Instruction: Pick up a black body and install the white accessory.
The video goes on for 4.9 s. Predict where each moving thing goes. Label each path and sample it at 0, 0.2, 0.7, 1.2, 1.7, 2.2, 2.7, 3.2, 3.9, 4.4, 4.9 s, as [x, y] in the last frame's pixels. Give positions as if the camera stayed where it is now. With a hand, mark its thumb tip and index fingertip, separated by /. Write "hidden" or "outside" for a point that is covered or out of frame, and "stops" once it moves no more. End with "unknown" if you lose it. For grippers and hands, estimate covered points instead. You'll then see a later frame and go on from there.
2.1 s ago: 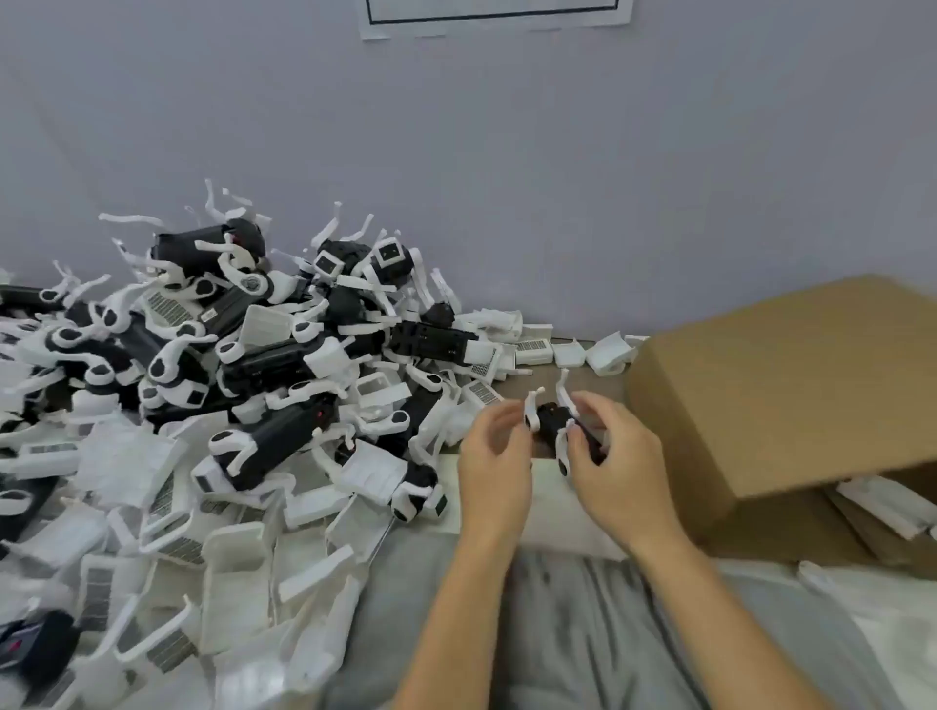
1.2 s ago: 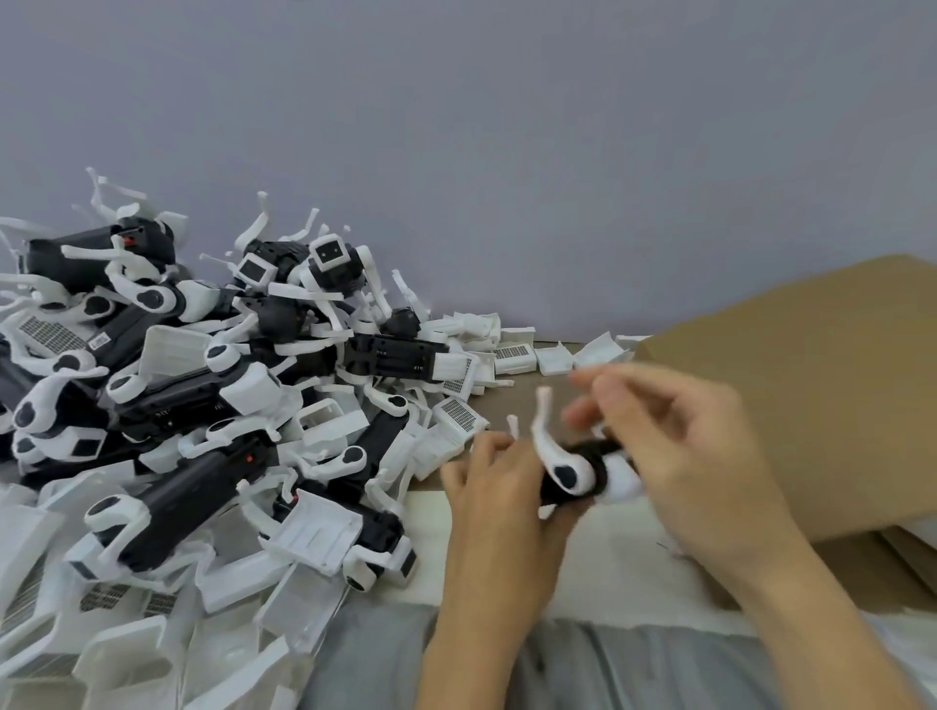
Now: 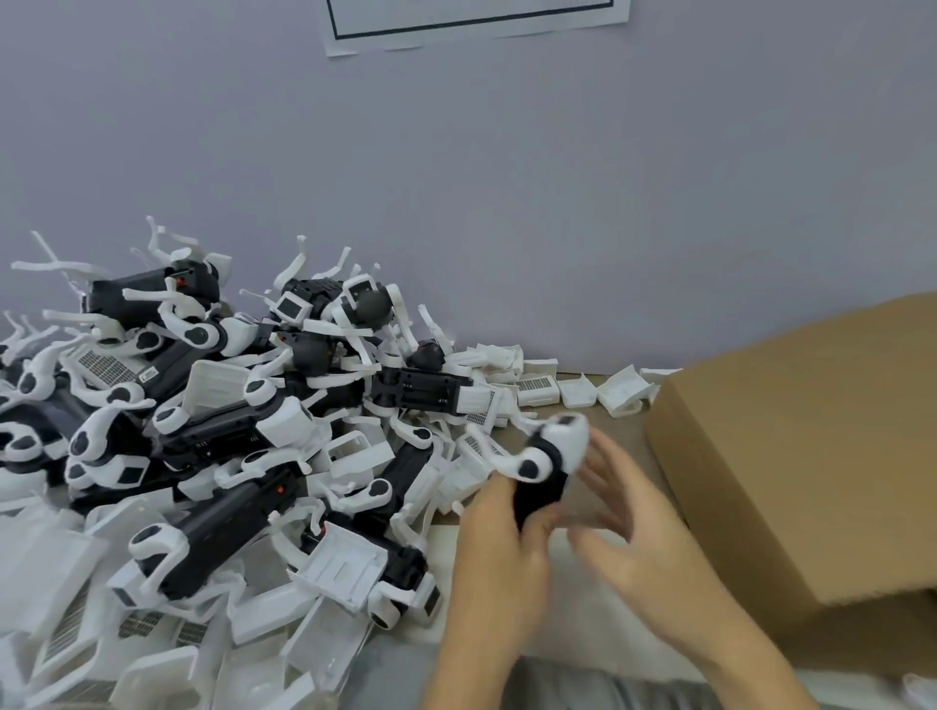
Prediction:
black robot dog body with white legs: [542, 476] [599, 504] [524, 463] [480, 465] [509, 474] [504, 482] [506, 484] [508, 484] [512, 475] [412, 469] [433, 478]
white cover with grid pattern: [477, 449] [477, 449] [477, 449] [477, 449] [477, 449] [477, 449] [477, 449] [477, 449] [477, 449] [477, 449] [518, 454]
left hand: [547, 502]/[556, 480] [581, 530]/[583, 505] [527, 458]/[538, 457] [471, 444]/[513, 452] [496, 455]/[523, 437] [480, 465]/[521, 458] [481, 464]/[509, 446] [484, 466]/[514, 446] [517, 456]/[515, 436] [408, 456]/[453, 439] [458, 451]/[462, 445]
right hand: [550, 535]/[569, 428] [561, 500]/[593, 428] [669, 432]/[649, 399] [579, 516]/[561, 501] [523, 510]/[507, 493] [526, 532]/[501, 495] [532, 529]/[503, 493] [529, 532]/[506, 490] [534, 527]/[505, 483] [533, 528]/[515, 498] [467, 440]/[475, 458]

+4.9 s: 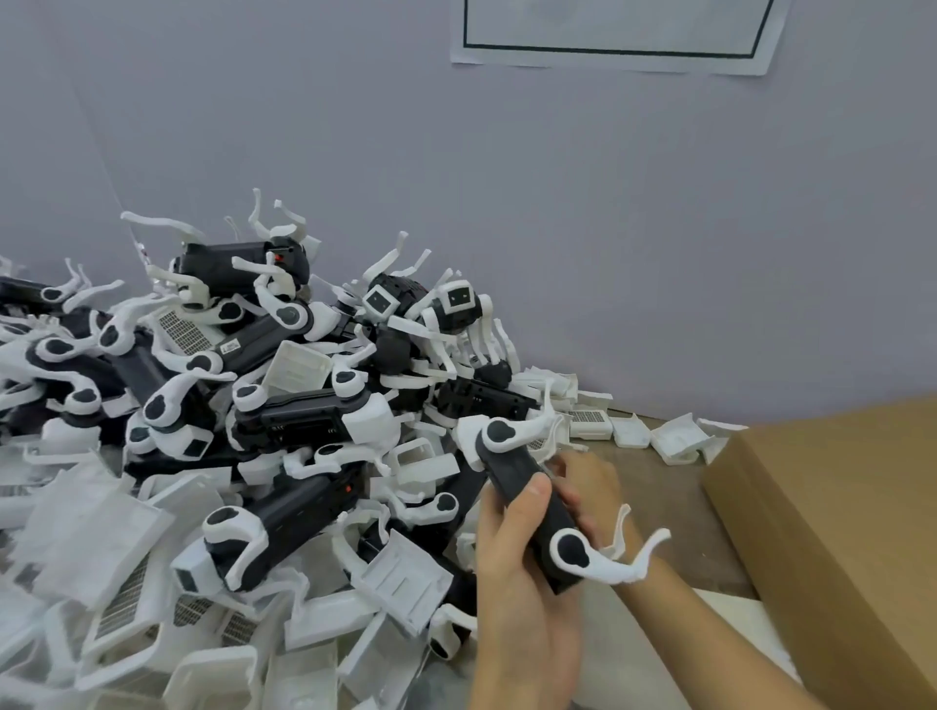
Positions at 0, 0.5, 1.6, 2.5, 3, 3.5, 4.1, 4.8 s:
black robot dog body with white legs: [530, 505] [553, 504] [647, 527] [628, 533] [666, 549] [672, 553] [637, 515] [649, 534]
white cover with grid pattern: [613, 492] [650, 505] [703, 528] [660, 531] [688, 551] [701, 563] [671, 514] [696, 522]
left hand: [567, 481]/[558, 474] [582, 483]/[576, 496] [655, 547]/[674, 510] [617, 515]/[676, 518] [662, 507]/[678, 559] [680, 520]/[692, 554] [657, 508]/[668, 514] [593, 507]/[599, 460]
right hand: [528, 465]/[539, 486] [657, 484]/[633, 527] [632, 552]/[658, 519] [638, 543]/[650, 520] [703, 527]/[636, 522] [708, 526]/[651, 538] [650, 530]/[656, 501] [688, 528]/[647, 565]

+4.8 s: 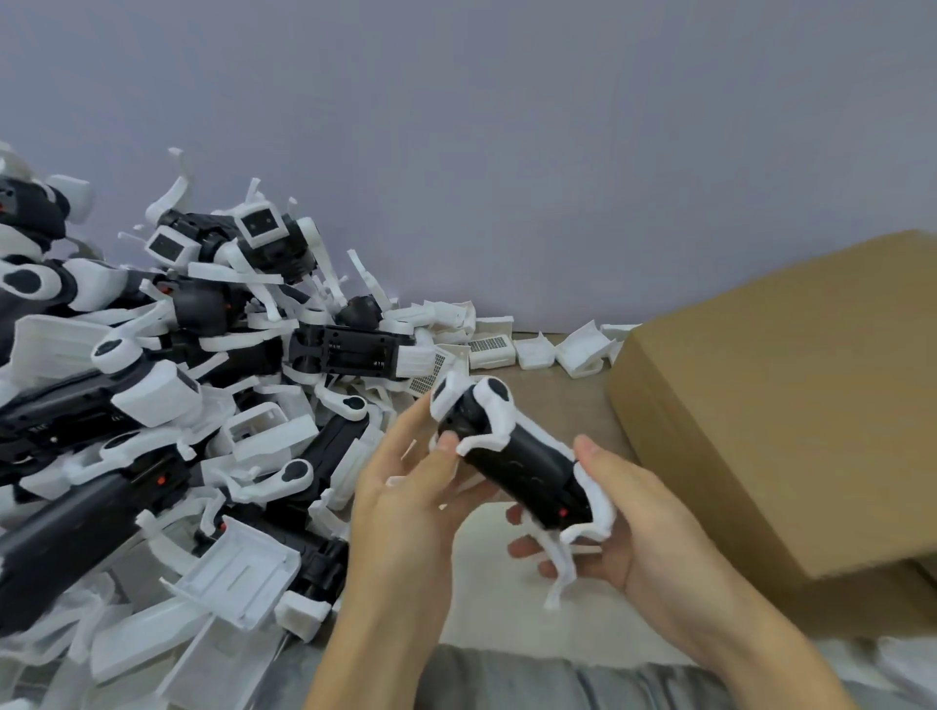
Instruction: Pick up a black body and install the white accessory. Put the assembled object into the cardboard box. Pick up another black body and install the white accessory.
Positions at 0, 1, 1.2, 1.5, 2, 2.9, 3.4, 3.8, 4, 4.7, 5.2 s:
black robot dog body with white legs: [353, 353] [353, 353] [353, 353] [353, 346] [556, 281] [461, 434] [481, 440] [491, 430] [532, 442] [432, 461] [450, 442]
left hand: [458, 441]/[462, 389] [480, 453]/[510, 441] [462, 470]/[487, 449] [463, 473]/[488, 452] [444, 455]/[475, 448] [466, 423]/[483, 416] [484, 422]/[501, 437] [502, 447]/[517, 438] [528, 476]/[545, 446] [391, 405]/[475, 430] [416, 418]/[453, 409]
right hand: [553, 444]/[523, 491] [624, 303]/[613, 283] [382, 366]/[430, 331] [383, 344]/[410, 350] [619, 250]/[610, 258] [470, 485]/[468, 441] [468, 519]/[488, 496] [486, 453]/[503, 365] [489, 444]/[524, 392] [596, 398]/[567, 377] [497, 484]/[449, 443]

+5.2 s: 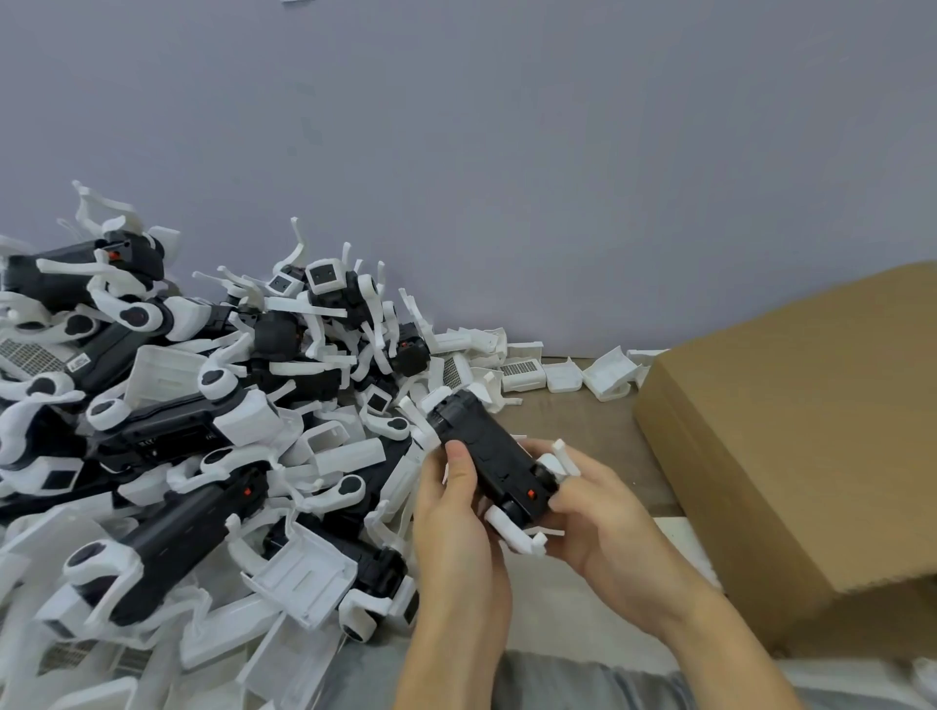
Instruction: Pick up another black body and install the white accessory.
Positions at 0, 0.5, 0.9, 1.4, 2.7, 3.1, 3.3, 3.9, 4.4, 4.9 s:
black robot dog body with white legs: [492, 458] [491, 460] [494, 461] [497, 461] [504, 446] [436, 467] [427, 462] [481, 471] [518, 465] [540, 483]
white cover with grid pattern: [501, 450] [501, 450] [501, 450] [501, 450] [501, 450] [501, 450] [501, 450] [568, 437] [589, 475] [574, 487]
left hand: [459, 437]/[491, 429] [453, 443]/[485, 427] [455, 442]/[488, 435] [462, 443]/[492, 434] [478, 434]/[494, 421] [408, 440]/[453, 424] [417, 437]/[447, 424] [492, 430]/[489, 431] [540, 463]/[478, 440] [542, 496]/[500, 449]
right hand: [536, 497]/[490, 460] [520, 504]/[491, 444] [523, 503]/[484, 453] [535, 510]/[489, 456] [542, 488]/[499, 437] [571, 473]/[538, 449] [514, 517]/[477, 466] [587, 443]/[578, 414] [618, 474]/[594, 429] [597, 475]/[564, 448]

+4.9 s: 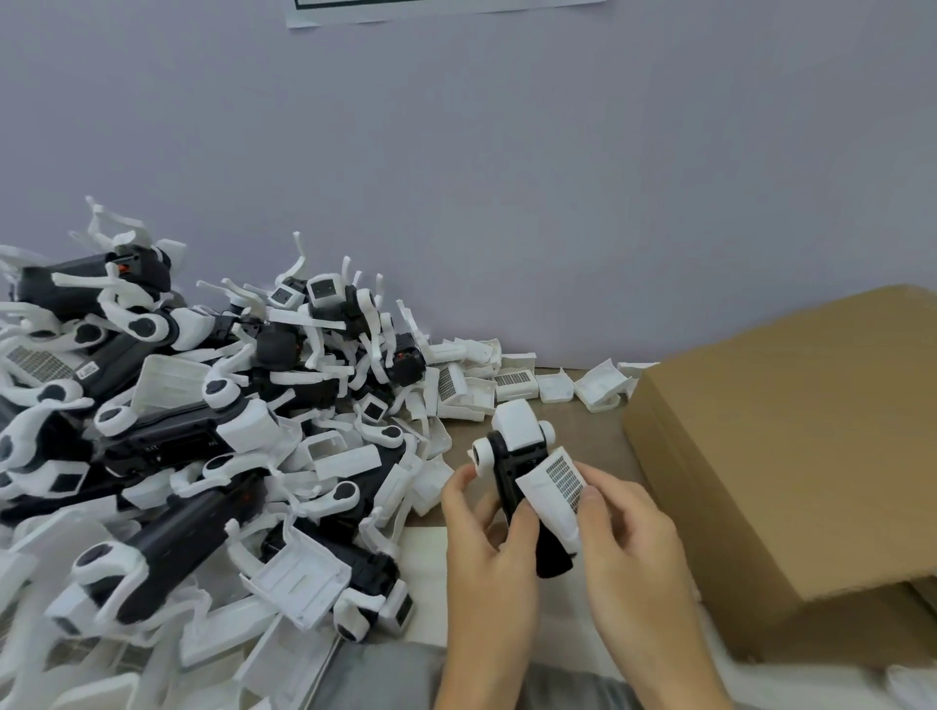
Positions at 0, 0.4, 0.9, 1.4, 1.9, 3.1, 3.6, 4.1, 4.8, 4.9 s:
black robot dog body with white legs: [527, 493] [513, 530] [543, 504] [544, 486] [539, 480] [556, 481] [546, 470] [541, 457] [559, 471] [562, 472]
white cover with grid pattern: [558, 498] [536, 524] [558, 504] [551, 487] [540, 482] [556, 481] [544, 462] [545, 449] [578, 456] [581, 457]
left hand: [529, 505]/[490, 459] [514, 549]/[484, 497] [533, 518]/[510, 449] [531, 470]/[540, 436] [528, 457]/[526, 427] [545, 463]/[529, 429] [537, 461]/[505, 417] [518, 442]/[517, 427] [491, 431]/[500, 412] [493, 432]/[501, 413]
right hand: [581, 486]/[550, 460] [556, 511]/[528, 501] [574, 489]/[552, 477] [567, 485]/[557, 465] [562, 466]/[537, 469] [567, 457]/[531, 459] [561, 457]/[530, 453] [548, 465]/[546, 446] [604, 474]/[567, 474] [606, 472]/[568, 474]

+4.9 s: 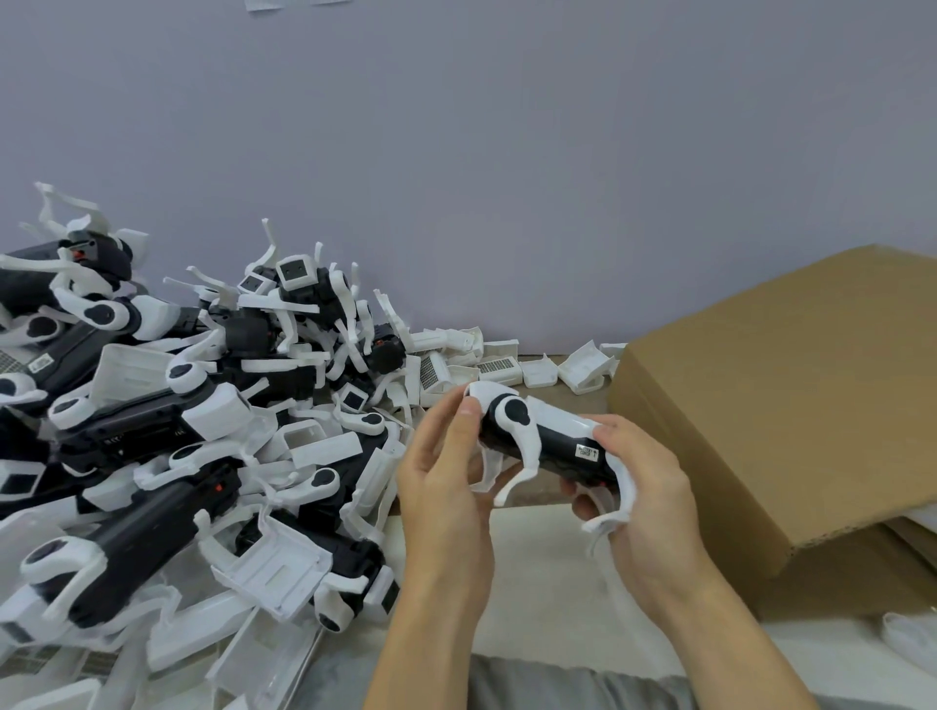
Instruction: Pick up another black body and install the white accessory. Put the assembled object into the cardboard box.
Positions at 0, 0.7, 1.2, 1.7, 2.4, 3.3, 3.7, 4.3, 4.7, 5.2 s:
black robot dog body with white legs: [548, 441] [495, 441] [542, 420] outside hidden hidden hidden hidden hidden hidden
white cover with grid pattern: [565, 422] [493, 433] [547, 419] hidden hidden hidden hidden hidden hidden hidden
white cover with grid pattern: [326, 449] [326, 449] [326, 449] [326, 449] hidden [524, 438] [519, 509] [501, 529] [505, 527] [512, 525]
black robot dog body with white legs: [357, 463] [357, 463] [357, 463] [357, 463] [357, 463] [357, 463] [367, 448] [380, 427] [485, 347] [522, 405]
left hand: [475, 405]/[482, 387] [466, 405]/[466, 404] [457, 405]/[472, 391] [573, 489]/[579, 516] [381, 447]/[342, 388] [515, 480]/[536, 470] [401, 438]/[394, 416] [401, 378]/[373, 360] [456, 280]/[457, 273] [472, 395]/[485, 432]
right hand: [591, 436]/[554, 443] [494, 487]/[477, 408] [534, 466]/[541, 431] outside [509, 468]/[481, 455] [503, 411]/[476, 443] [468, 522]/[490, 466] [468, 507]/[473, 465] [450, 440]/[503, 336] [497, 460]/[527, 420]

